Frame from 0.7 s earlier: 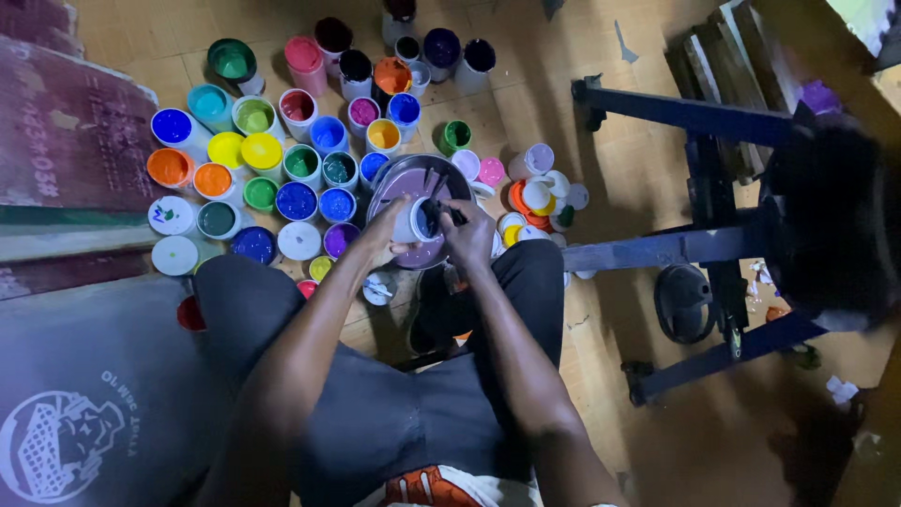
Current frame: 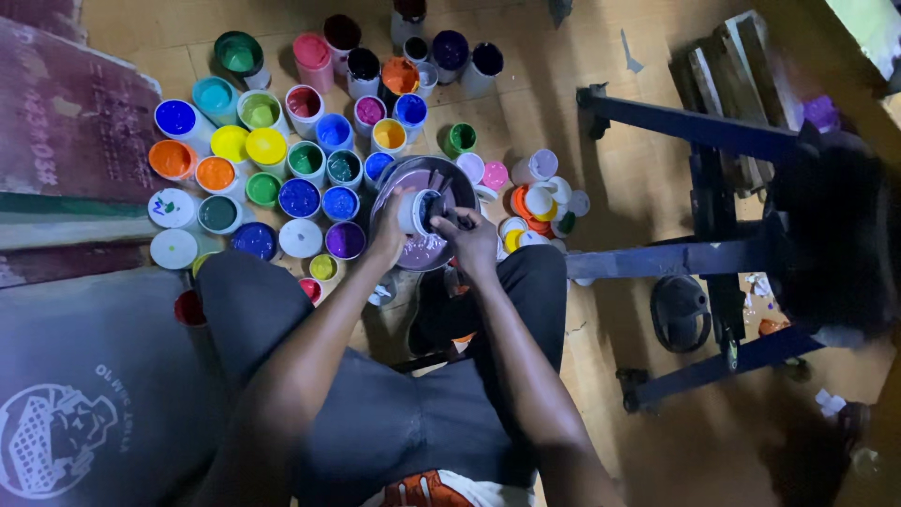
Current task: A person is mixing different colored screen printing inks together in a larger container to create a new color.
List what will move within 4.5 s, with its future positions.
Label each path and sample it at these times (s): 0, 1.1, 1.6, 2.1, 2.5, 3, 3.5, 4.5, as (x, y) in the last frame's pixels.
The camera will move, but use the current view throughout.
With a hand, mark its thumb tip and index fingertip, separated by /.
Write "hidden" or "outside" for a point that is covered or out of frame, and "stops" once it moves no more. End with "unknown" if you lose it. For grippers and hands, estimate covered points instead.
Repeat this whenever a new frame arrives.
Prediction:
white cup of dark blue ink: (421, 213) (422, 215) (427, 222) (423, 235) (423, 218) (424, 239) (421, 264) (367, 210)
small dark ink spatula: (450, 217) (451, 213) (451, 213) (447, 221) (448, 214) (446, 226) (433, 238) hidden
left hand: (401, 185)/(414, 184) (399, 186)/(418, 192) (418, 198)/(425, 207) (427, 208)/(437, 231) (405, 192)/(417, 198) (426, 214)/(432, 235) (423, 239)/(423, 261) (349, 188)/(367, 197)
right hand: (435, 221)/(448, 211) (449, 216)/(452, 205) (450, 218)/(453, 205) (445, 224)/(444, 210) (448, 218)/(448, 205) (444, 228)/(441, 213) (431, 234)/(430, 225) (420, 261)/(423, 261)

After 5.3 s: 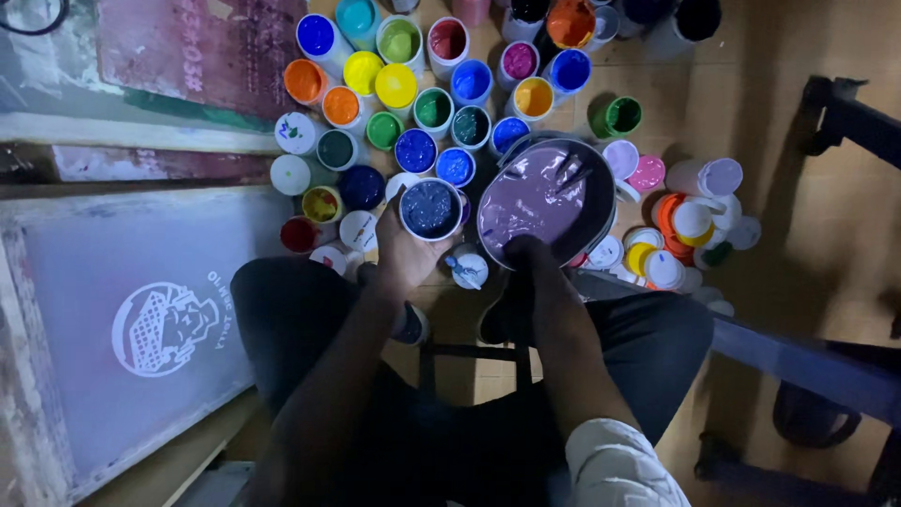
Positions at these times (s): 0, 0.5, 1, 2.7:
white cup of dark blue ink: (431, 210) (392, 233) (427, 222) (439, 227)
left hand: (401, 184)/(430, 191) (366, 214)/(391, 215) (394, 195)/(418, 199) (402, 194)/(421, 208)
right hand: (505, 251)/(509, 247) (507, 234)/(513, 234) (492, 219)/(500, 217) (530, 171)/(544, 163)

